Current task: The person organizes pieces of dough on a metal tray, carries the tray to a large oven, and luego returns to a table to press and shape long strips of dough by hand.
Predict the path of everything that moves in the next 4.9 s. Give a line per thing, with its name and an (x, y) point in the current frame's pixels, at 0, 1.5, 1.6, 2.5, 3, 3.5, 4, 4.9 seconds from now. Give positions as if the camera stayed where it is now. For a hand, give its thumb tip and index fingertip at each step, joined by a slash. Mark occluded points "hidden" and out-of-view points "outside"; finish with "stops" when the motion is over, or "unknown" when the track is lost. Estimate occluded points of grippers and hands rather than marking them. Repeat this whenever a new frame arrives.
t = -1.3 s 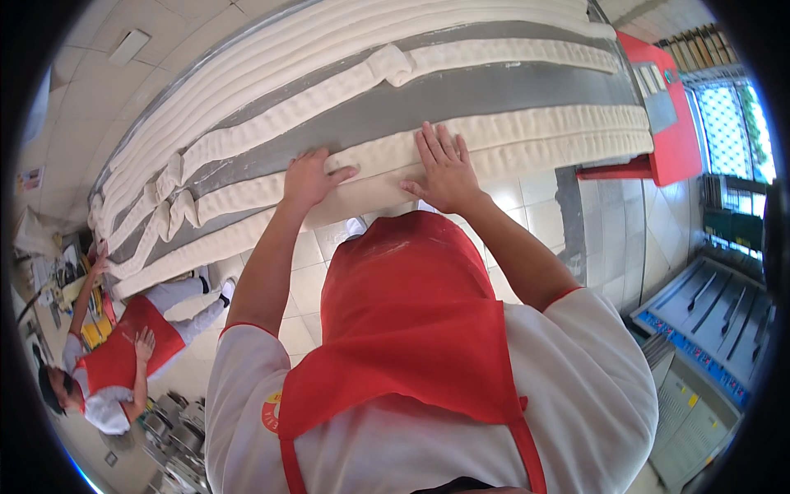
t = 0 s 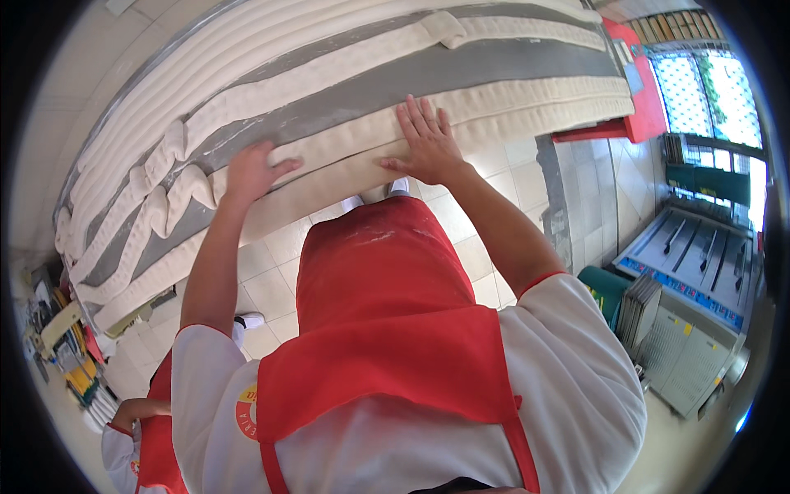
long flattened dough strip: (346, 141) (260, 178) (256, 179) (254, 182) (266, 177) (252, 181) (244, 186) (199, 216)
left hand: (306, 162)/(278, 153) (245, 181)/(230, 162) (232, 182)/(218, 163) (229, 206)/(215, 188) (254, 183)/(240, 169) (240, 203)/(224, 190) (230, 214)/(217, 191) (159, 216)/(148, 201)
right hand: (384, 164)/(404, 107) (296, 208)/(308, 147) (297, 208)/(309, 147) (300, 198)/(306, 144) (287, 185)/(274, 152) (272, 204)/(287, 150) unknown

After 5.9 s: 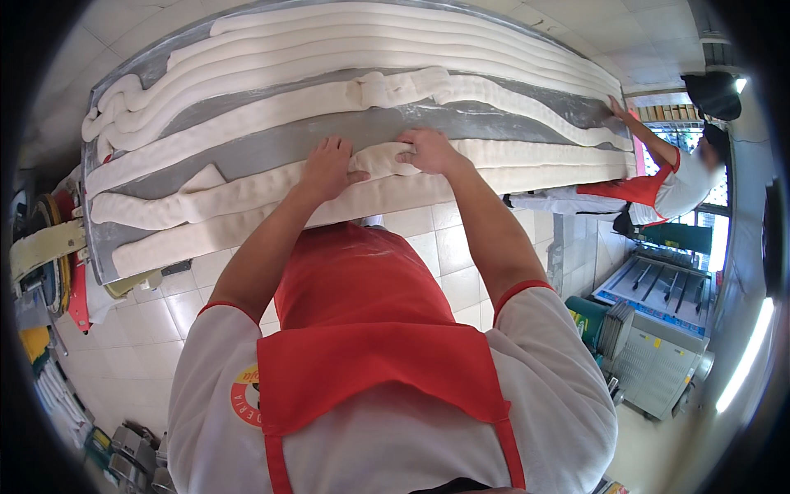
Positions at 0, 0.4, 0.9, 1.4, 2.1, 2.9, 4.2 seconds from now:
long flattened dough strip: (380, 159) (422, 155) (428, 155) (421, 155) (389, 159) (340, 167) (271, 182)
left hand: (362, 175)/(348, 148) (404, 163)/(381, 138) (428, 160)/(408, 142) (408, 165)/(381, 146) (367, 177)/(344, 152) (323, 182)/(296, 165) (187, 194)/(177, 171)
right hand: (398, 159)/(401, 143) (446, 168)/(445, 137) (440, 171)/(432, 141) (426, 177)/(444, 136) (386, 188)/(413, 140) (341, 197)/(367, 146) (269, 220)/(300, 162)

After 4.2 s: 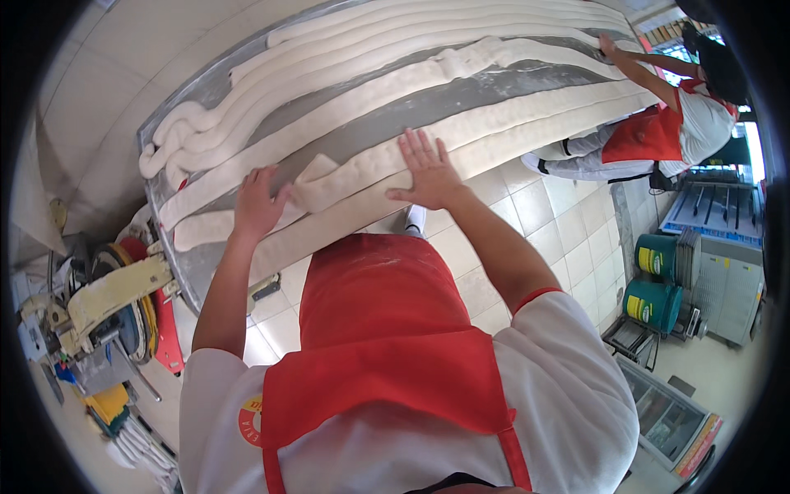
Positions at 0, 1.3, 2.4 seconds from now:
long flattened dough strip: (383, 161) (361, 174) (310, 195)
left hand: (295, 192)/(275, 174) (336, 193)/(307, 185) (295, 221)/(270, 211)

